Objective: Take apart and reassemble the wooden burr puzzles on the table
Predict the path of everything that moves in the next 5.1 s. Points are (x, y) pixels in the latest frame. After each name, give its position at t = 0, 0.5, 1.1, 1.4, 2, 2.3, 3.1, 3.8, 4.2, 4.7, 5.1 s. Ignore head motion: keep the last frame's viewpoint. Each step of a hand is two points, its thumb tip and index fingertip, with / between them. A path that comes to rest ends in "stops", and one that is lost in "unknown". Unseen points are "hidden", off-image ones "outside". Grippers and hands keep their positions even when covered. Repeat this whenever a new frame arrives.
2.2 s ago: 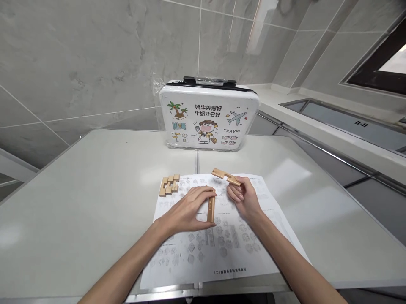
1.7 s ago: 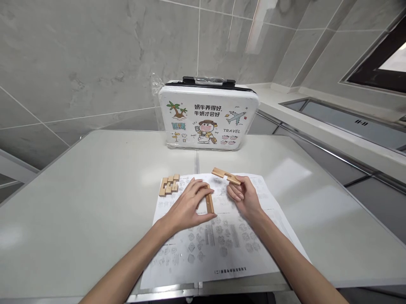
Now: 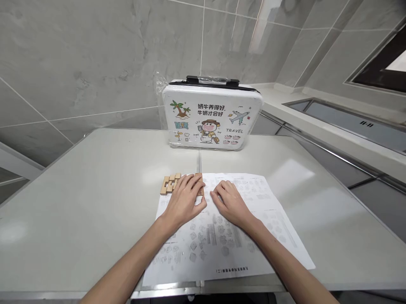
dark wooden C-notched puzzle piece: (201, 182) (193, 179) (197, 179) stops
dark wooden slotted puzzle piece: (193, 188) (184, 183) (188, 185) stops
small pale notched wooden block: (165, 186) (157, 184) (157, 183) (157, 183) (157, 183) (157, 183) (161, 176) (163, 171) (161, 174) (182, 179) (204, 198)
small pale notched wooden block: (171, 184) (163, 183) (164, 183) (164, 183) (164, 183) (164, 183) (166, 177) (167, 173) (165, 174) (185, 179) (208, 196)
small pale notched wooden block: (177, 180) (170, 182) (171, 182) (171, 182) (171, 182) (171, 182) (171, 178) (171, 175) (168, 176) (189, 178) (210, 198)
left hand: (203, 195)/(208, 187) (205, 197)/(210, 196) (210, 211)/(215, 215) (209, 210)/(214, 215) (209, 210)/(213, 215) (209, 210)/(213, 215) (186, 175)/(185, 172) (174, 172)/(167, 165) (169, 174)/(164, 163) (193, 178)/(188, 167) (213, 196)/(216, 184)
right hand: (213, 192)/(217, 200) (214, 193)/(216, 200) (214, 192)/(217, 199) (214, 192)/(217, 199) (214, 192)/(217, 199) (214, 192)/(217, 199) (214, 191)/(218, 198) (215, 191)/(218, 198) (215, 191)/(219, 199) (213, 188)/(207, 184) (211, 190)/(197, 187)

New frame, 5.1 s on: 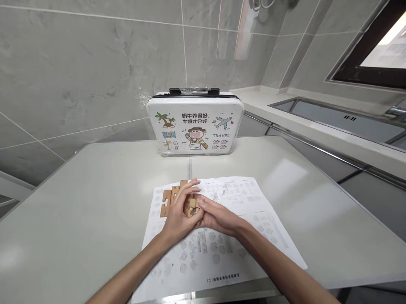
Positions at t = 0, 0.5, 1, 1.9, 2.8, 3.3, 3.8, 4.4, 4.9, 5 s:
small pale notched wooden block: (190, 208) (191, 198) (187, 190) (192, 192) (197, 196) (201, 206) (196, 203) (199, 199) (198, 197) (194, 192)
small pale notched wooden block: (193, 205) (201, 199) (209, 192) (215, 187) (200, 193) (200, 203) (193, 196) (196, 198) (198, 193) (193, 188)
small pale notched wooden block: (197, 207) (208, 199) (216, 191) (209, 192) stops
left hand: (201, 205)/(202, 193) (199, 204)/(199, 184) (185, 191)/(189, 176) (199, 203)/(194, 178) (203, 209)/(198, 182) (208, 217)/(206, 190) (197, 196)/(198, 188) (204, 210)/(202, 192) (205, 210)/(198, 185) (202, 204)/(194, 182)
right hand: (196, 199)/(184, 197) (204, 191)/(194, 191) (209, 185)/(203, 190) (212, 186)/(213, 191) (208, 190)/(205, 193) (204, 194)/(208, 196) (201, 198)/(205, 201) (203, 194)/(211, 214) (216, 181)/(214, 204) (217, 181)/(219, 199)

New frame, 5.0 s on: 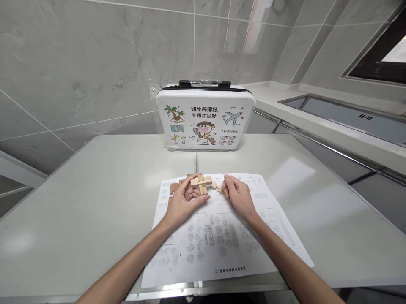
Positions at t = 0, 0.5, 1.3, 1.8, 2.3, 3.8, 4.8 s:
dark wooden C-notched puzzle piece: (190, 177) (190, 177) (190, 177) (190, 177) (190, 177) (190, 177) (189, 187)
small pale notched wooden block: (202, 185) (196, 181) (201, 185) (204, 194) (205, 197) (209, 185) (256, 172)
small pale notched wooden block: (201, 181) (195, 178) (198, 181) (200, 188) (201, 190) (208, 182) (258, 172)
small pale notched wooden block: (217, 187) (218, 187) (214, 188) (211, 188) (209, 190) (211, 183) (255, 174)
left hand: (210, 197)/(201, 175) (205, 190)/(195, 172) (206, 195)/(198, 174) (211, 201)/(204, 179) (205, 194)/(207, 183) (208, 197)/(203, 174) (200, 198)/(194, 176)
right hand: (225, 175)/(226, 193) (216, 188)/(218, 187) (213, 186)/(209, 185) (212, 190)/(211, 189) (211, 192)/(210, 192) (218, 180)/(217, 195) (255, 173)/(256, 174)

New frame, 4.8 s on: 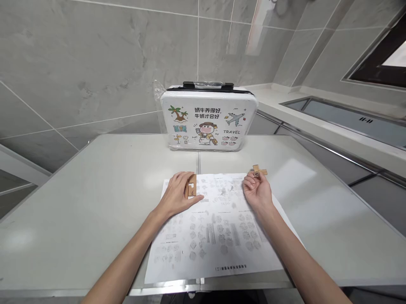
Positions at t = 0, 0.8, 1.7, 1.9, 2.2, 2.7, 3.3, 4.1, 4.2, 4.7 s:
dark wooden C-notched puzzle piece: (192, 186) (207, 197) (208, 196) (211, 186) (215, 183) (211, 192) (208, 197) (208, 204) stops
dark wooden slotted puzzle piece: hidden (197, 198) (197, 197) (197, 197) (198, 188) (197, 182) (196, 184) (197, 188) (197, 188) (194, 185)
left hand: (202, 197)/(196, 175) (198, 195)/(194, 186) (198, 220)/(199, 186) (201, 216)/(201, 187) (203, 201)/(199, 178) (200, 192)/(199, 175) (194, 191)/(203, 180) (190, 196)/(207, 185) (189, 198)/(207, 185) (185, 192)/(205, 183)
right hand: (256, 173)/(258, 174) (209, 199)/(211, 181) (206, 210)/(207, 183) (211, 199)/(214, 175) (219, 191)/(216, 174) (219, 203)/(209, 184) (219, 215)/(205, 198) (223, 221)/(208, 206) stops

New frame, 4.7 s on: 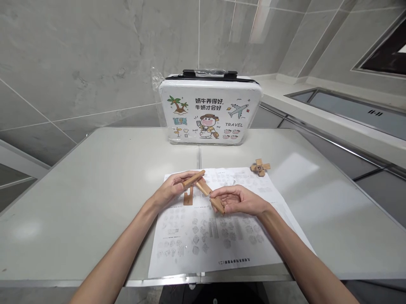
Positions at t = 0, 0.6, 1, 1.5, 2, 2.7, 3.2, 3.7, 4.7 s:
dark wooden C-notched puzzle piece: (210, 196) (209, 197) (209, 197) (209, 198) (208, 197) (208, 199) (213, 191) (191, 172) (195, 177)
dark wooden slotted puzzle piece: (193, 179) (196, 182) (196, 183) (198, 185) (201, 190) (203, 194) (207, 188) (187, 168) (192, 172)
dark wooden C-notched puzzle piece: (188, 194) (188, 194) (188, 194) (188, 194) (188, 194) (188, 194) (188, 194) (188, 194) (201, 197)
left hand: (184, 186)/(205, 176) (189, 192)/(206, 180) (189, 194)/(207, 181) (193, 200)/(207, 181) (196, 209)/(208, 185) (200, 215)/(212, 189) (203, 187)/(209, 181) (182, 166)/(185, 165) (187, 167)/(187, 172)
right hand: (223, 214)/(207, 199) (224, 216)/(206, 201) (222, 215)/(206, 201) (222, 216)/(206, 202) (222, 214)/(205, 201) (221, 214)/(205, 202) (230, 203)/(212, 192) (208, 197)/(204, 189) (200, 210)/(197, 189)

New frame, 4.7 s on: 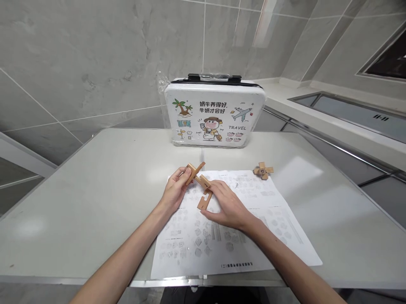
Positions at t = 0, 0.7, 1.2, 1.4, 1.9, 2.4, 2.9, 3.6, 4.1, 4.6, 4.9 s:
dark wooden C-notched puzzle piece: (199, 178) (208, 187) (205, 187) (205, 187) (206, 189) (202, 195) (202, 199) (213, 193) (210, 186) (213, 193) (227, 168)
dark wooden slotted puzzle piece: (195, 173) (209, 181) (206, 182) (206, 181) (209, 184) (207, 190) (207, 193) (214, 187) (211, 185) (213, 192) (227, 167)
dark wooden C-notched puzzle piece: (206, 198) (220, 177) (217, 180) (216, 180) (210, 187) (208, 191) (202, 191) (212, 186) (213, 183) (217, 190) (229, 166)
left hand: (191, 168)/(191, 173) (205, 178)/(202, 181) (202, 175)/(199, 180) (201, 175)/(199, 180) (207, 179)/(201, 183) (207, 181)/(203, 188) (200, 178)/(209, 184) (219, 214)/(215, 174) (215, 205)/(210, 171) (205, 194)/(221, 182) (193, 169)/(203, 168)
right hand: (203, 212)/(200, 190) (219, 188)/(224, 170) (215, 192)/(220, 172) (214, 193)/(220, 172) (210, 201)/(215, 177) (207, 207)/(212, 180) (210, 201)/(207, 186) (224, 187)/(209, 179) (224, 179)/(206, 181) (217, 185)/(215, 193) (229, 173)/(228, 177)

